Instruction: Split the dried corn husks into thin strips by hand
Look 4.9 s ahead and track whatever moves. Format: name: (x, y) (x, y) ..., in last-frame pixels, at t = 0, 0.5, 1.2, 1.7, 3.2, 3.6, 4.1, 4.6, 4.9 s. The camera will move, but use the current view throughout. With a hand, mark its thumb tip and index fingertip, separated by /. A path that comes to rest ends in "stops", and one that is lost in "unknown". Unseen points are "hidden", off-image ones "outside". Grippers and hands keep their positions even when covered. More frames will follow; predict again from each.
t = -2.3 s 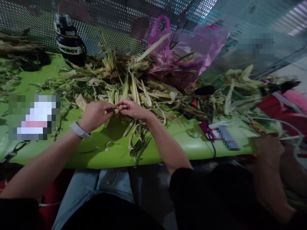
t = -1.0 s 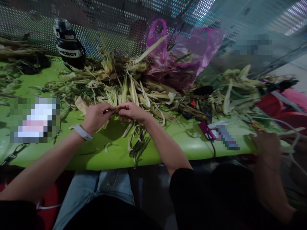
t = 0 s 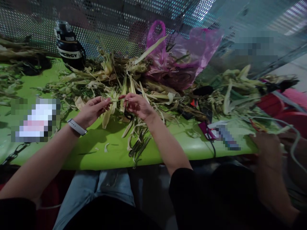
left hand: (110, 101)/(106, 106) (111, 99)/(110, 107) (115, 111)/(112, 111) (118, 112)/(116, 116) (114, 113)/(117, 108) (116, 113)/(115, 114) (115, 110)/(113, 112) (117, 114)/(113, 113) (113, 108)/(109, 112)
right hand: (126, 101)/(127, 100) (116, 101)/(120, 105) (115, 107)/(118, 108) (114, 106)/(113, 103) (116, 112)/(118, 112) stops

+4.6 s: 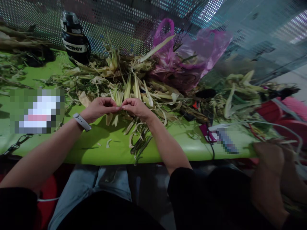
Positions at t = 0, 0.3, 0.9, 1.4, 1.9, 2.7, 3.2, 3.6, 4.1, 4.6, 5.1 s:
bunch of pale corn husk strips: (117, 101) (117, 100) (120, 101) (117, 104) (102, 79) (77, 83) (77, 84) (76, 85) (87, 86) (93, 88) (93, 88)
black-handled scissors: hidden hidden hidden hidden (133, 109) (132, 109) (135, 107) (136, 98) (130, 87) (126, 93) (126, 95)
left hand: (121, 110)/(117, 109) (118, 104)/(113, 108) (116, 98)/(112, 101) (120, 104)/(112, 109) (116, 97)/(111, 102) (105, 86)/(105, 88) unknown
right hand: (121, 108)/(123, 108) (120, 107)/(123, 108) (129, 90)/(132, 98) (123, 99)/(127, 104) (135, 99)/(139, 109) (133, 111)/(134, 105) (136, 110)/(137, 110) (141, 102)/(140, 96) (136, 94)/(135, 93) (127, 103)/(124, 100) (125, 107)/(122, 102)

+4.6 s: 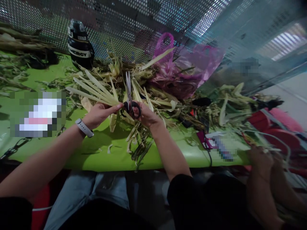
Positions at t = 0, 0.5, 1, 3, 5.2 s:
bunch of pale corn husk strips: (98, 93) (98, 93) (86, 90) (81, 90) (82, 91)
left hand: (121, 107)/(122, 107) (122, 107)/(123, 106) (113, 96)/(110, 96) (107, 90)/(107, 93) (104, 88)/(106, 95)
right hand: (131, 109)/(127, 106) (128, 113)/(125, 108) (132, 113)/(132, 101) (128, 110)/(126, 102) (129, 109)/(126, 100)

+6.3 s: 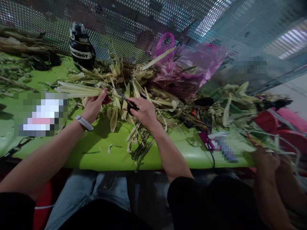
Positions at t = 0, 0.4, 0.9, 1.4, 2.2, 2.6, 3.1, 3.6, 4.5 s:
bunch of pale corn husk strips: (84, 91) (87, 90) (116, 120) (117, 117) (120, 120) (117, 120) (117, 116) (123, 113) (113, 110)
black-handled scissors: (126, 100) (131, 104) hidden hidden hidden hidden hidden hidden hidden
left hand: (106, 90)/(108, 97) (112, 97)/(110, 95) (115, 104)/(122, 102) (115, 99)/(116, 90) (123, 116)/(125, 112) (125, 114)/(123, 111) (124, 111)/(119, 106) (123, 108)/(118, 109) (122, 106)/(123, 105)
right hand: (128, 108)/(126, 100) (131, 109)/(137, 103) (120, 110)/(123, 117) (117, 114)/(125, 117) (137, 96)/(131, 95) (119, 110)/(126, 114) (120, 115)/(123, 114) (127, 107)/(130, 110) (122, 108)/(120, 103)

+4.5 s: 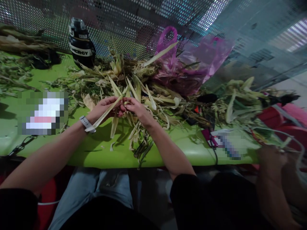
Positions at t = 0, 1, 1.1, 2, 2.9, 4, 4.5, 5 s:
bunch of pale corn husk strips: (115, 108) (125, 111) (117, 105) (115, 108) (116, 109) (122, 102) stops
left hand: (124, 104)/(125, 103) (126, 107)/(126, 106) (124, 103)/(124, 103) (119, 96)/(120, 97) (124, 99)/(123, 100) (123, 97)/(120, 103) (122, 97)/(122, 99) (120, 95)/(120, 98)
right hand: (124, 106)/(122, 101) (127, 101)/(126, 103) (128, 101)/(129, 97) (117, 115)/(120, 116) (106, 125)/(110, 122) (129, 101)/(128, 108) (131, 99)/(131, 109) (127, 101)/(131, 111)

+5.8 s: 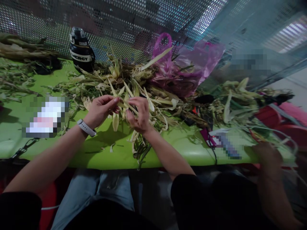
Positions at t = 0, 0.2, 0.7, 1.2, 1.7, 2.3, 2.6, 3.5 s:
bunch of pale corn husk strips: (123, 103) (124, 104) (115, 109) (117, 110) (128, 108) (133, 103) (134, 102) (137, 108)
left hand: (122, 100)/(120, 103) (120, 99)/(119, 102) (123, 103)/(121, 106) (124, 105)/(120, 105) (125, 107)/(122, 103) (124, 109)/(125, 104) (122, 110)/(125, 106) (124, 103)/(121, 105)
right hand: (127, 111)/(125, 103) (126, 110)/(123, 104) (118, 117)/(116, 115) (117, 120)/(110, 116) (128, 107)/(124, 104) (129, 104)/(127, 102) (129, 103)/(129, 102) (130, 106)/(130, 104)

